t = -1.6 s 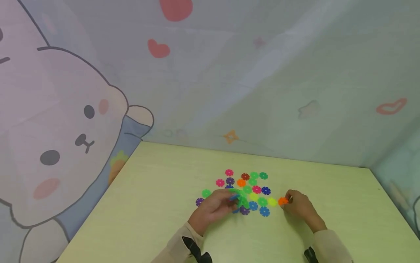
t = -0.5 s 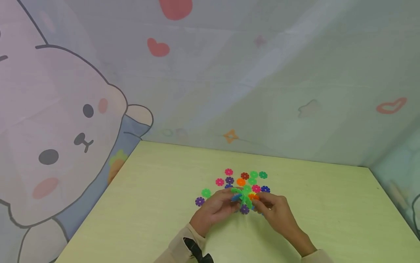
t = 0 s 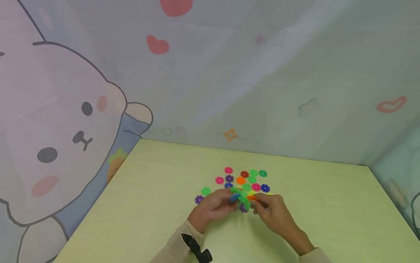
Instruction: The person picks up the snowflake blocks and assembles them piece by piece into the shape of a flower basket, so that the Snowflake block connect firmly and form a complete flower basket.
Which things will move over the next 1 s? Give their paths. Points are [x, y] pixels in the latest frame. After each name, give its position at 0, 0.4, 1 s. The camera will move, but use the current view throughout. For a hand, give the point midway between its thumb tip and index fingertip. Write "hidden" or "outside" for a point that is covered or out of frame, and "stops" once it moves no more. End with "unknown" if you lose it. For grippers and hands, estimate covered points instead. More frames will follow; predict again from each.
blue snowflake block: [234, 198] [236, 196] [236, 188]

